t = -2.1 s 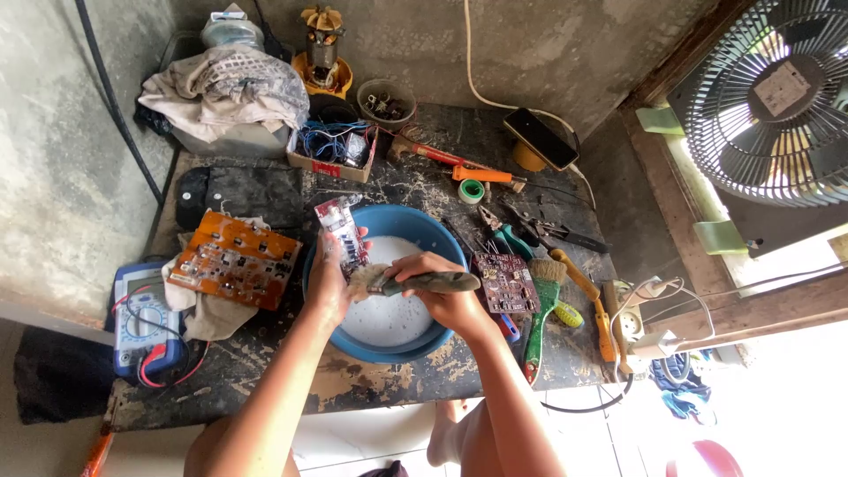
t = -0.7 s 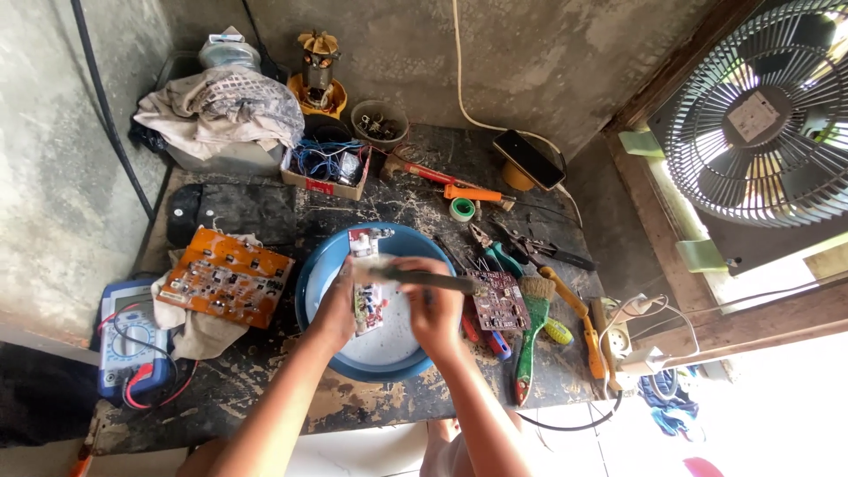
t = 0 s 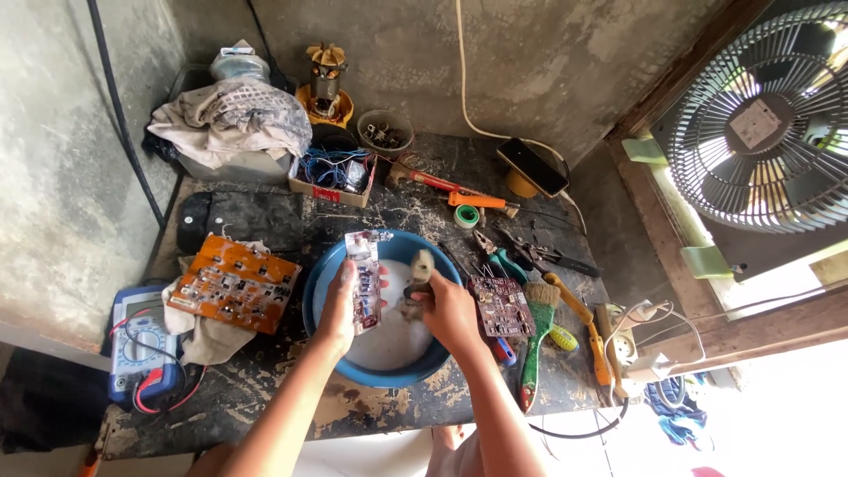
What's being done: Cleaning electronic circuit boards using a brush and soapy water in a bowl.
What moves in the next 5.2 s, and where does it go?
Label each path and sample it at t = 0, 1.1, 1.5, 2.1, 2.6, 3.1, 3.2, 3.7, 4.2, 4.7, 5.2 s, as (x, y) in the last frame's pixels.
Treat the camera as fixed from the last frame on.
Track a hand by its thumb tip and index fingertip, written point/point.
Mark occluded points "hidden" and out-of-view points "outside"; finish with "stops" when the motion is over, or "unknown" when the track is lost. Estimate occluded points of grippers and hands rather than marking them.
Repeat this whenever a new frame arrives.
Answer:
small narrow circuit board with green underside: (364, 281) (376, 300) (378, 299) (379, 293) (371, 286) (364, 281) (363, 282) (373, 299) (376, 300) (369, 283) (364, 282)
paintbrush with gray-green handle and pale bristles: (417, 285) (424, 291) (421, 287) (423, 298) (426, 287) (422, 274) (420, 285) (410, 287) (410, 285) (441, 266) (425, 278)
left hand: (349, 258)/(371, 256) (368, 270)/(377, 269) (372, 270)/(381, 266) (365, 268)/(382, 267) (356, 261)/(374, 262) (337, 264)/(357, 262) (345, 261)/(368, 261) (351, 273)/(359, 273) (362, 273)/(374, 274) (353, 261)/(374, 261) (350, 267)/(363, 262)
right hand: (417, 292)/(421, 286) (416, 284)/(410, 281) (420, 278)/(410, 279) (413, 295)/(412, 285) (423, 285)/(421, 276) (411, 284)/(425, 279) (412, 296)/(423, 263) (403, 285)/(402, 280) (403, 281)/(404, 279) (422, 273)/(432, 264) (409, 286)/(431, 281)

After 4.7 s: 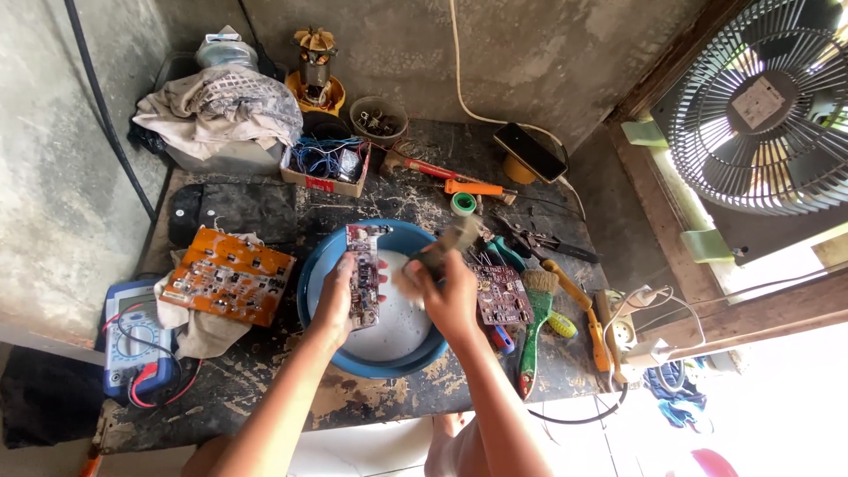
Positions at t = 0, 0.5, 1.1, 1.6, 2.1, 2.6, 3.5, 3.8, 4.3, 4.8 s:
paintbrush with gray-green handle and pale bristles: (436, 257) (421, 270) (424, 258) (433, 249) (425, 265) (429, 267) (426, 286) (436, 303) (452, 288) (429, 297)
left hand: (348, 255)/(369, 254) (344, 261)/(358, 255) (355, 262)/(365, 257) (345, 260)/(355, 262) (346, 252)/(369, 251) (351, 256)/(359, 252) (344, 255)/(354, 245) (343, 252)/(354, 244) (360, 266)/(359, 247) (371, 266)/(362, 248)
right hand: (417, 265)/(427, 256) (405, 278)/(428, 273) (430, 248)/(439, 243) (431, 253)/(443, 242) (414, 276)/(426, 251) (406, 267)/(433, 256) (416, 282)/(422, 275) (432, 299)/(439, 294) (458, 282)/(458, 283) (435, 295)/(438, 285)

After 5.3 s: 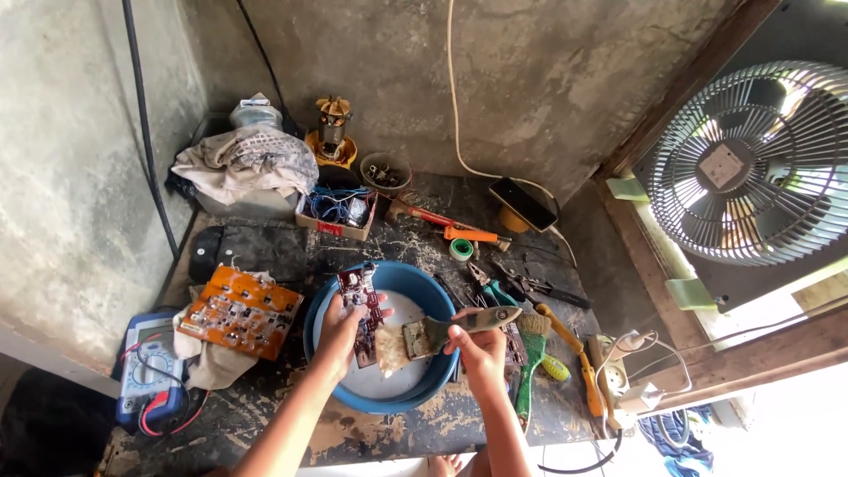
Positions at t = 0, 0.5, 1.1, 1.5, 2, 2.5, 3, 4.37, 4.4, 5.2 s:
small narrow circuit board with green underside: (364, 314) (366, 314) (355, 303) (354, 302) (357, 306) (358, 313) (360, 320) (362, 312) (361, 312) (378, 341)
paintbrush with gray-green handle and pale bristles: (439, 334) (449, 326) (425, 340) (420, 345) (418, 358) (429, 334) (396, 339) (432, 328) (435, 327) (410, 325)
left hand: (366, 307)/(368, 291) (354, 307)/(348, 290) (356, 298)/(332, 273) (356, 298)/(351, 277) (359, 298)/(358, 280) (345, 292)/(351, 283) (344, 301)/(378, 294) (359, 290)/(366, 280) (362, 290)/(364, 277) (342, 289)/(374, 291)
right hand: (451, 328)/(451, 322) (459, 318)/(464, 311) (422, 343)/(430, 331) (420, 351)/(430, 340) (411, 362)/(424, 354) (431, 331)/(434, 337) (397, 361)/(405, 349) (438, 323)/(444, 321) (441, 321)/(446, 320) (405, 338)/(412, 328)

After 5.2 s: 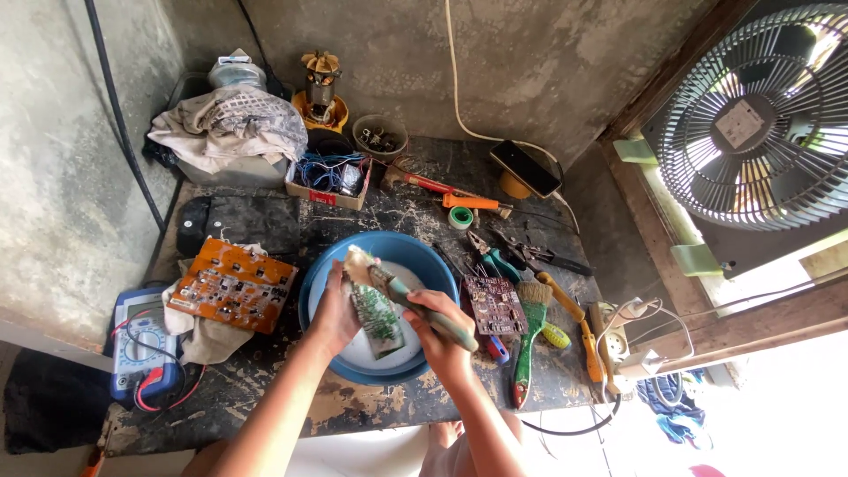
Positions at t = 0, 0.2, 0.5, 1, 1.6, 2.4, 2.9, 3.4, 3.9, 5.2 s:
small narrow circuit board with green underside: (375, 313) (370, 311) (366, 305) (359, 294) (357, 299) (367, 308) (364, 300) (358, 291) stops
paintbrush with gray-green handle and pale bristles: (407, 297) (405, 295) (424, 294) (431, 293) (421, 318) (403, 292) (406, 297) (430, 295) (426, 312) (431, 307)
left hand: (337, 261)/(370, 262) (328, 264)/(350, 266) (334, 257)/(342, 261) (325, 258)/(357, 249) (322, 256)/(362, 249) (343, 267)/(342, 263) (332, 256)/(363, 245) (321, 255)/(355, 242) (322, 255)/(353, 240) (314, 257)/(345, 237)
right hand: (403, 311)/(410, 300) (399, 309)/(407, 296) (426, 306)/(431, 296) (429, 290)/(439, 291) (417, 324)/(413, 322) (408, 303)/(402, 293) (413, 306)/(409, 295) (428, 296)/(440, 293) (433, 296)/(437, 295) (438, 302)/(444, 295)

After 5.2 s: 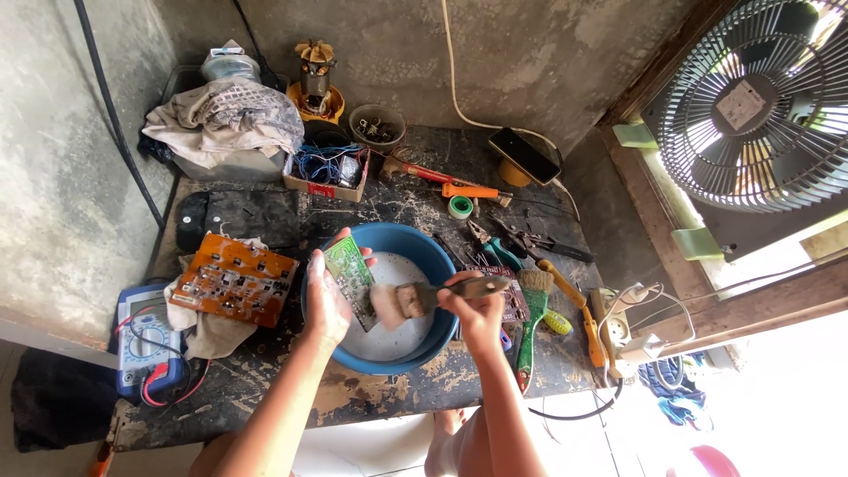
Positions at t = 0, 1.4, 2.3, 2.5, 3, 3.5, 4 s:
paintbrush with gray-green handle and pale bristles: (432, 297) (410, 301) (423, 311) (440, 289) (406, 292) (404, 294) (442, 286)
right hand: (439, 292)/(445, 285) (415, 306)/(417, 296) (424, 303)/(424, 298) (453, 279)/(450, 272) (412, 305)/(418, 297) (410, 306)/(414, 297) (445, 287)/(445, 285)

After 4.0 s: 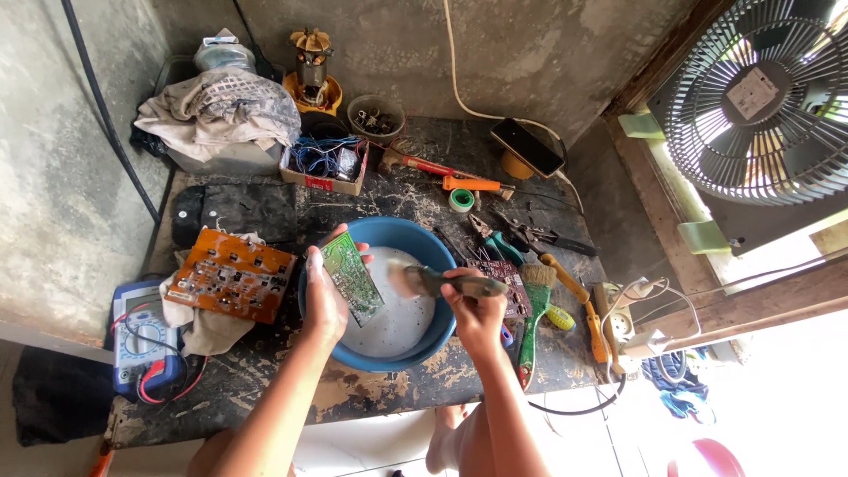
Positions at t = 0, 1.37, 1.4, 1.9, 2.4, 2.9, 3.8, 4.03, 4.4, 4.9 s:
paintbrush with gray-green handle and pale bristles: (441, 282) (403, 298) (402, 299) (409, 305) (432, 289) (410, 298) (403, 310) (428, 287) (385, 295) (399, 323)
left hand: (308, 247)/(340, 226) (304, 249)/(336, 227) (304, 250)/(337, 227) (300, 249)/(332, 226) (302, 248)/(335, 225) (304, 249)/(335, 227) (302, 251)/(332, 229) (320, 247)/(351, 232) (325, 245)/(355, 228) (302, 250)/(339, 232)
right hand: (445, 284)/(445, 281) (415, 303)/(410, 293) (414, 302)/(410, 293) (417, 302)/(413, 296) (430, 284)/(436, 280) (425, 296)/(425, 290) (405, 319)/(404, 316) (429, 305)/(425, 306) (389, 321)/(385, 320) (402, 341)/(396, 339)

